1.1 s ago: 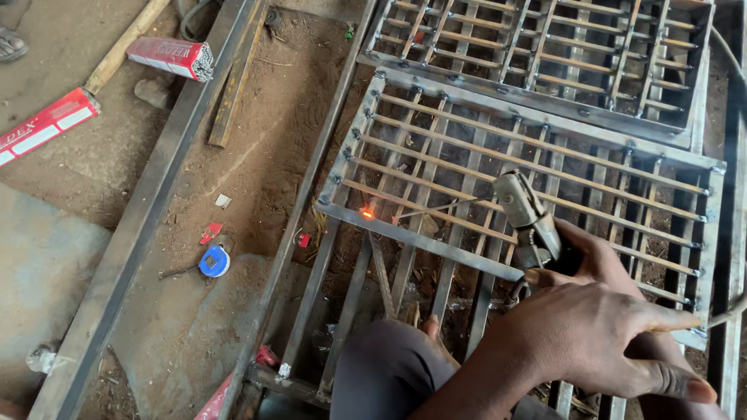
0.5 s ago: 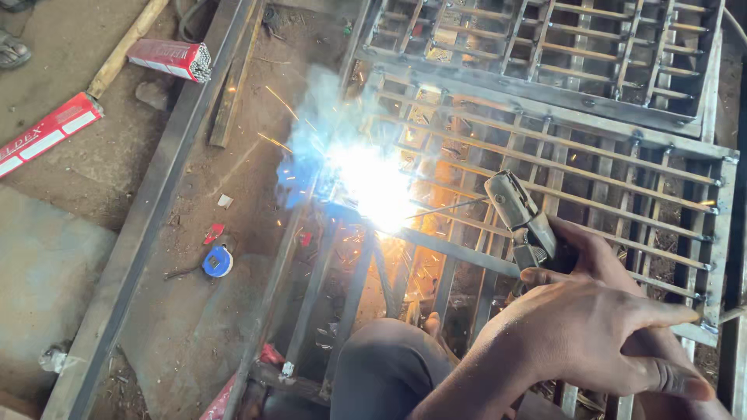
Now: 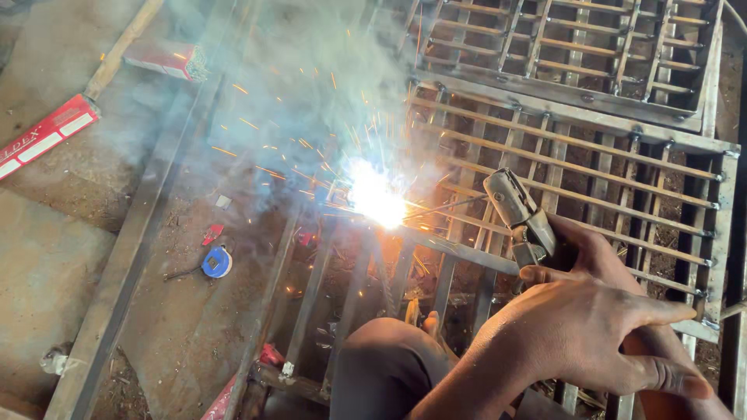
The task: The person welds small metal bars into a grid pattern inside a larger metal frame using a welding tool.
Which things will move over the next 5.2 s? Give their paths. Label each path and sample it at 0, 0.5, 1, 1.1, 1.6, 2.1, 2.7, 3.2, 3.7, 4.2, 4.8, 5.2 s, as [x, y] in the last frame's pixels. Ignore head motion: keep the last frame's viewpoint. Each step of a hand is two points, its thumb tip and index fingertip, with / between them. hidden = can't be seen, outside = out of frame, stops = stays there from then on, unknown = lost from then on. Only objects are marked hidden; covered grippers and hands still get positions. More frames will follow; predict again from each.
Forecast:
welding electrode holder with rod: [519, 216] [518, 219] [516, 221] [515, 221] [514, 222] [564, 204] [647, 258] [629, 253] [623, 255] stops
left hand: [707, 405]/[684, 311] [708, 401]/[686, 310] [701, 407]/[680, 314] [697, 403]/[680, 315] [670, 389]/[681, 317] [679, 396]/[687, 331] [678, 352]/[630, 336] [654, 335]/[619, 329] [653, 335]/[617, 328] [656, 328]/[623, 330] stops
right hand: [525, 274]/[530, 223] [519, 284]/[521, 231] [515, 284]/[518, 228] [515, 284]/[515, 229] [515, 285]/[519, 221] [563, 262]/[584, 203] [630, 313]/[660, 246] [619, 303]/[632, 240] [617, 303]/[627, 242] [613, 298]/[618, 241] stops

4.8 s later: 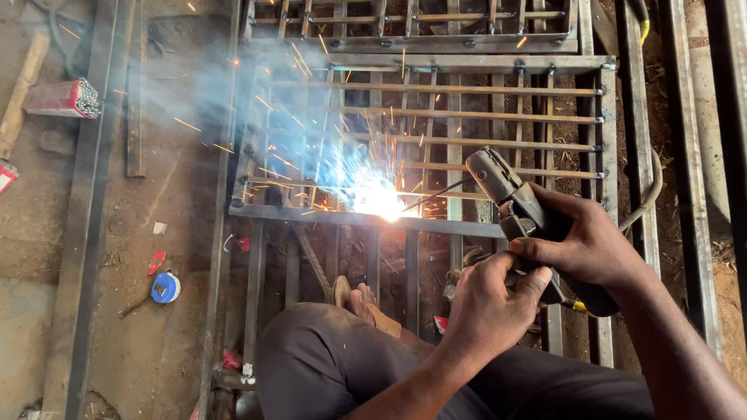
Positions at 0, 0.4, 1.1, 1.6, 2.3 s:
welding electrode holder with rod: [517, 207] [516, 208] [517, 211] [557, 211] [553, 212]
left hand: [548, 272]/[526, 279] [549, 274]/[528, 277] [549, 278]/[527, 287] [587, 315]/[573, 304] [585, 311]/[570, 304]
right hand: [517, 249]/[520, 190] [517, 250]/[523, 192] [518, 254]/[524, 197] [557, 261]/[573, 197] [552, 258]/[563, 197]

